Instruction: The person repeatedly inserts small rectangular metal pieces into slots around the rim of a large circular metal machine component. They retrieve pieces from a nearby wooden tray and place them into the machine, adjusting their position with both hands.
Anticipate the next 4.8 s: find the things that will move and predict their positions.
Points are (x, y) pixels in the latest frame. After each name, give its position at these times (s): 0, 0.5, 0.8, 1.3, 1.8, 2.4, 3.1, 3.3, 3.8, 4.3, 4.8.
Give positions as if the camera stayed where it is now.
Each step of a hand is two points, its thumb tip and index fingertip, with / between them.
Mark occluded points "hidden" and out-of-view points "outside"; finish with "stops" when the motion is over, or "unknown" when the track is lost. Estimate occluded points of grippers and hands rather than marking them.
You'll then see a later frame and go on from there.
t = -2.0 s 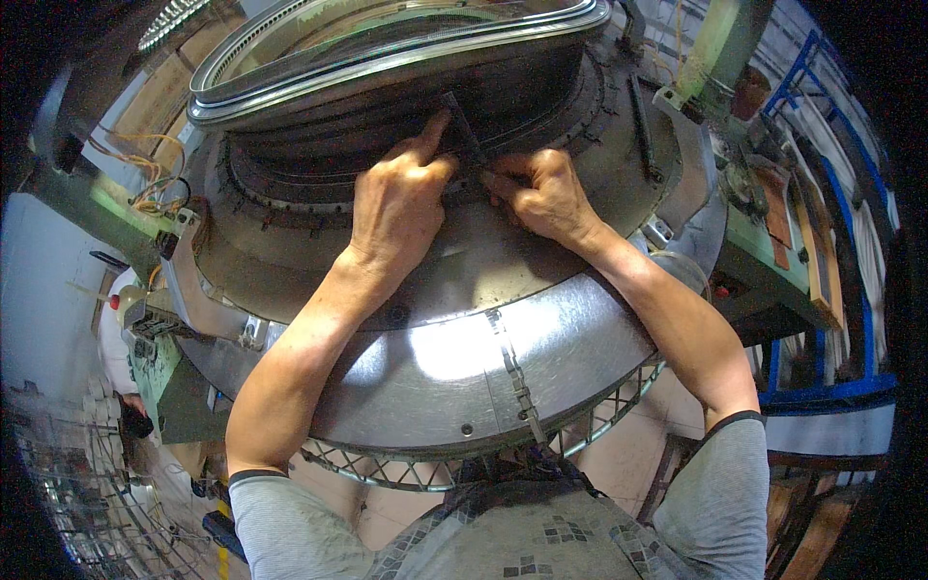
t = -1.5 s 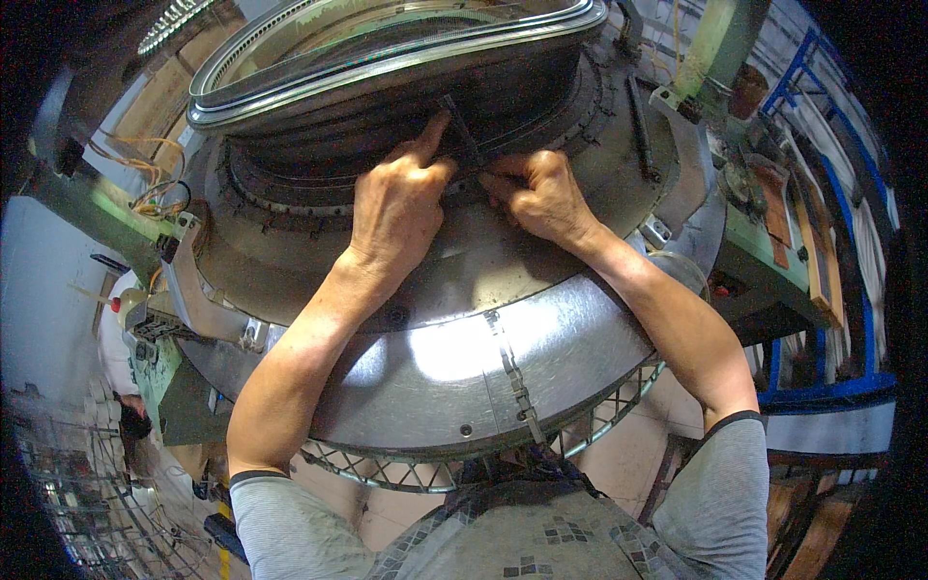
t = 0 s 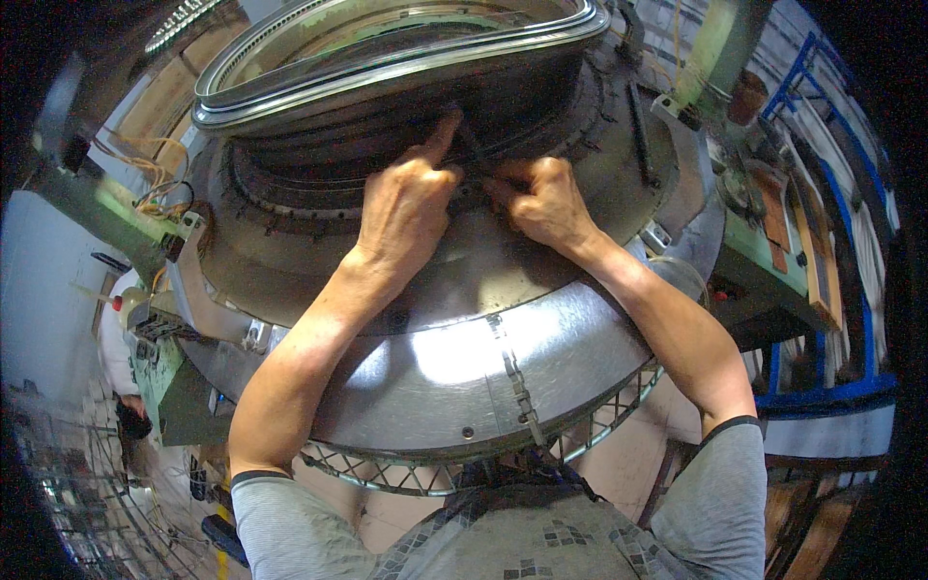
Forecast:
bunch of thin metal needles: (470, 142) (464, 153) (468, 157) (457, 118) (449, 124) (436, 133) (483, 134) stops
left hand: (429, 184)/(447, 180) (411, 185)/(417, 188) (420, 182)/(427, 183) (401, 150)/(426, 119) (393, 157)/(443, 91) (449, 148)/(448, 133) (467, 193)/(479, 163) (465, 196)/(478, 165) stops
right hand: (491, 184)/(493, 183) (491, 196)/(489, 193) (495, 199)/(496, 197) (449, 129)/(465, 132) (451, 123)/(447, 121) (461, 187)/(451, 182) (510, 187)/(503, 183) stops

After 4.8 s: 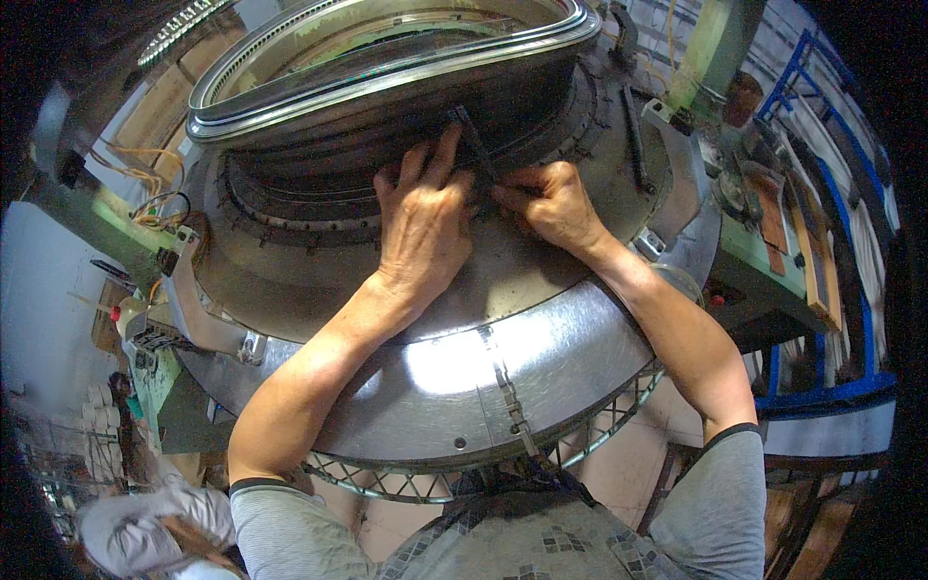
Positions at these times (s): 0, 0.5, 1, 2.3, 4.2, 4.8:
left hand: (456, 211)/(469, 177) (462, 213)/(469, 180) (460, 212)/(471, 177) (461, 211)/(468, 178) (444, 213)/(445, 200) (449, 212)/(459, 140)

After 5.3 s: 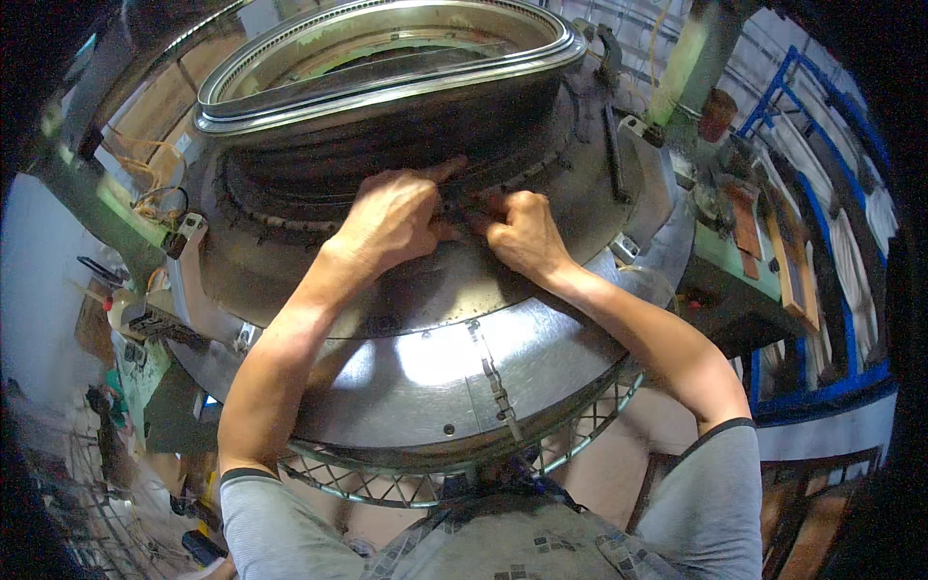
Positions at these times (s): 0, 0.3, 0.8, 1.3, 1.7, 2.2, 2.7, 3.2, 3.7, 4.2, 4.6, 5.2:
bunch of thin metal needles: (458, 186) (461, 141) (459, 131) (457, 133) (456, 135) (452, 128) hidden hidden hidden hidden hidden hidden
bunch of thin metal needles: (496, 380) (496, 380) (496, 380) (496, 380) (496, 380) (496, 380) (496, 380) (504, 391) (521, 309) (486, 207) (470, 188) (474, 189)
left hand: (444, 218)/(453, 170) (431, 189)/(406, 171) (425, 185)/(402, 168) (411, 193)/(432, 123) (403, 185)/(435, 119) (401, 190)/(396, 155) (365, 213)/(382, 177) (463, 366)/(494, 353) (453, 253)/(442, 215) (494, 192)/(486, 166) (479, 190)/(472, 175) (484, 194)/(477, 180)
right hand: (489, 219)/(498, 222) (462, 166)/(469, 169) (449, 150)/(474, 140) (445, 157)/(458, 152) (458, 156)/(473, 158) (451, 139)/(437, 135) (506, 137)/(489, 134) (534, 415)/(534, 391) (540, 377)/(546, 341) (492, 247)/(488, 228) (481, 237)/(484, 231) (484, 232)/(491, 228)

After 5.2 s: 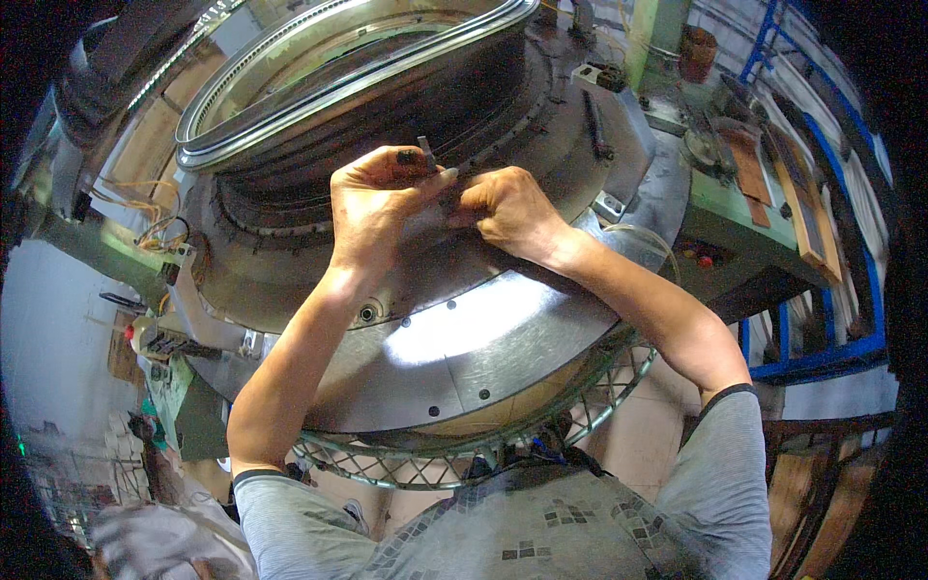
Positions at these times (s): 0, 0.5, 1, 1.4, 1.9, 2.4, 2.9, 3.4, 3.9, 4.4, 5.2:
bunch of thin metal needles: (438, 171) (426, 151) (460, 118) (445, 129) stops
left hand: (443, 175)/(433, 162) (423, 153)/(417, 139) (417, 174)/(434, 136) (423, 191)/(435, 157) (443, 188)/(437, 155) (445, 191)/(440, 153) (444, 191)/(439, 156) (441, 189)/(436, 164) (446, 192)/(438, 163) stops
right hand: (458, 212)/(465, 207) (448, 186)/(459, 195) (472, 160)/(475, 172) (472, 172)/(462, 170) (465, 168)/(466, 172) (469, 171)/(463, 167) stops

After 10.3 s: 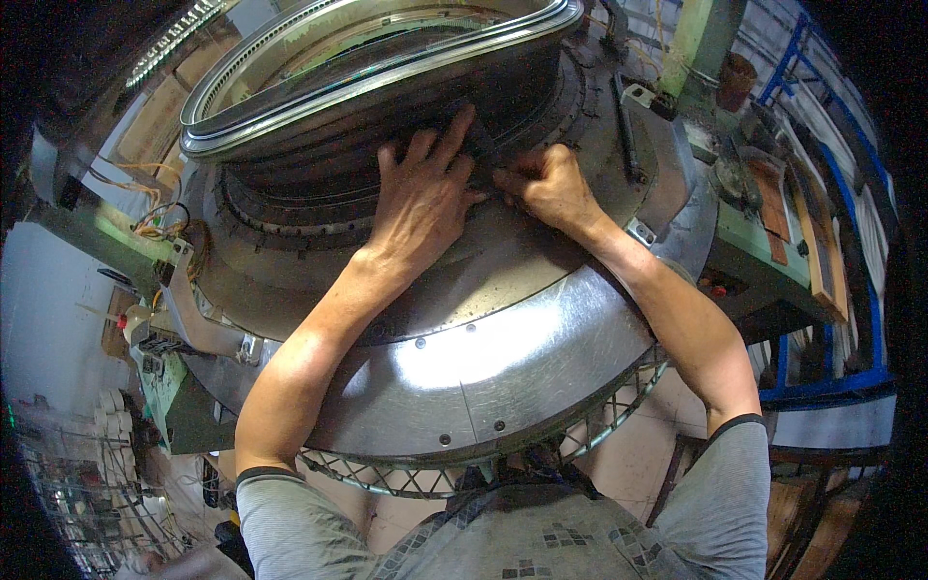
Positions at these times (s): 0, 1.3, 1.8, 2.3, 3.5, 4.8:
bunch of thin metal needles: (481, 138) (481, 141) (472, 150) (473, 144) (465, 119) (472, 112)
left hand: (472, 199)/(461, 166) (468, 197)/(457, 164) (453, 203)/(460, 129) (463, 197)/(466, 127) (456, 174)/(419, 155) (437, 174)/(435, 130)
right hand: (496, 170)/(505, 183) (503, 172)/(507, 176) (488, 181)/(490, 180) (503, 186)/(498, 182) (468, 134)/(475, 128) (451, 130)/(485, 124)

